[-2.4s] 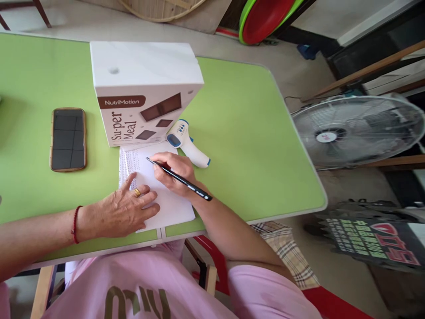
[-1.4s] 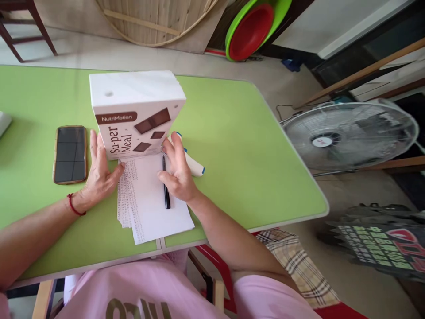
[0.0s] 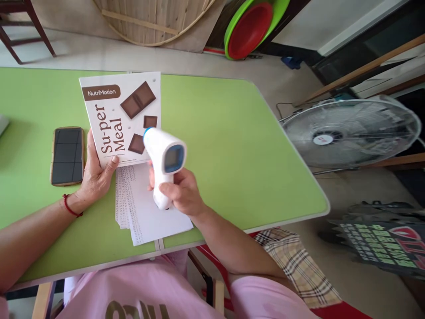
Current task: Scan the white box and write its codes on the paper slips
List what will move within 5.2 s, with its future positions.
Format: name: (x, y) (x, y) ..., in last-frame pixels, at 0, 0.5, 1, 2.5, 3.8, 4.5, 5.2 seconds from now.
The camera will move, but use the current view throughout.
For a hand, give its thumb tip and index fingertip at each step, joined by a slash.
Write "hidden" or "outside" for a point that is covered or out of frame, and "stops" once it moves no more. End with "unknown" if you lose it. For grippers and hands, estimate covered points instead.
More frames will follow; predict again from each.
white NutriMotion Super Meal box: (124, 119) (125, 119) (125, 119) (126, 119) (139, 120) stops
white and blue handheld scanner: (162, 161) (151, 167) (150, 168) (159, 163) (181, 156) stops
black pen: (164, 184) (164, 184) (164, 184) (164, 184) (175, 188) (169, 187) (169, 190)
left hand: (119, 162)/(100, 127) (121, 164)/(100, 126) (120, 163)/(99, 126) (116, 160)/(94, 125) (140, 203)/(143, 201) (149, 240)/(147, 222) (149, 235)/(146, 223)
right hand: (155, 184)/(151, 174) (141, 185)/(142, 180) (142, 184)/(142, 181) (150, 183)/(154, 173) (169, 176)/(161, 171) (143, 184)/(146, 183) (139, 183)/(147, 187)

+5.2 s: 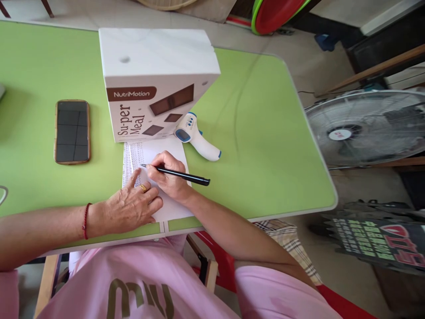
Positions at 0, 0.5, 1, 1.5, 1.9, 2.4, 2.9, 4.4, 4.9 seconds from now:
black pen: (177, 174) (175, 173) (176, 174) (177, 173) (177, 174) (182, 171) (183, 171) (168, 170) (168, 170)
right hand: (146, 166)/(154, 170) (147, 167)/(153, 170) (148, 165)/(155, 169) (148, 165)/(155, 169) (149, 165)/(156, 169) (152, 162)/(160, 167) (153, 163)/(160, 168) (179, 153)/(171, 145) (174, 161)/(182, 152)

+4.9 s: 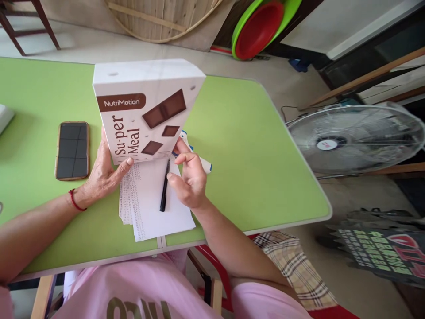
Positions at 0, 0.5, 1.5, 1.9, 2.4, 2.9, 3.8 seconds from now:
white and blue handheld scanner: (194, 154) (185, 147) (157, 170) (157, 169) (156, 169) (181, 155) (181, 146)
left hand: (131, 166)/(118, 129) (125, 159)/(112, 125) (126, 157)/(112, 124) (125, 157)/(115, 126) (126, 157)/(115, 127) (127, 158)/(108, 120) (127, 157)/(104, 123)
right hand: (169, 175)/(175, 168) (179, 158)/(185, 143) (148, 185)/(150, 179) (149, 184)/(149, 180) (147, 184)/(149, 180) (169, 175)/(171, 168) (173, 160)/(179, 159)

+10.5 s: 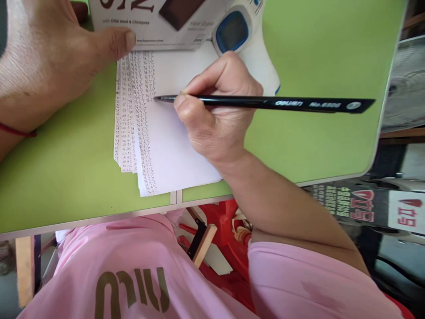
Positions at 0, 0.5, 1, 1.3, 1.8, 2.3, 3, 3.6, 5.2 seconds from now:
white and blue handheld scanner: (254, 49) (254, 49) (217, 49) outside (199, 57) (201, 52) (201, 55) (203, 53) (263, 36)
black pen: (264, 103) (236, 125) (188, 119) (188, 119) hidden hidden hidden hidden (252, 102)
right hand: (173, 89)/(173, 105) (189, 94)/(175, 95) (208, 71)/(227, 45) (288, 3)/outside (170, 98)/(172, 101) (178, 92)/(165, 105) (175, 94)/(161, 100) (179, 93)/(164, 101) (215, 115)/(227, 62)

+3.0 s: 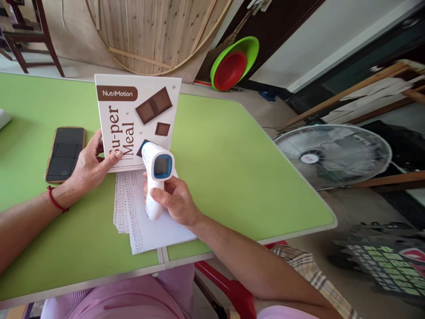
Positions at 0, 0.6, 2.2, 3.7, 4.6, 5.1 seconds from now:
white and blue handheld scanner: (157, 175) (156, 176) (185, 164) stops
black pen: hidden hidden (172, 196) (179, 193) stops
right hand: (147, 191)/(146, 188) (147, 192)/(148, 189) (166, 199)/(166, 179) (147, 190)/(146, 191) stops

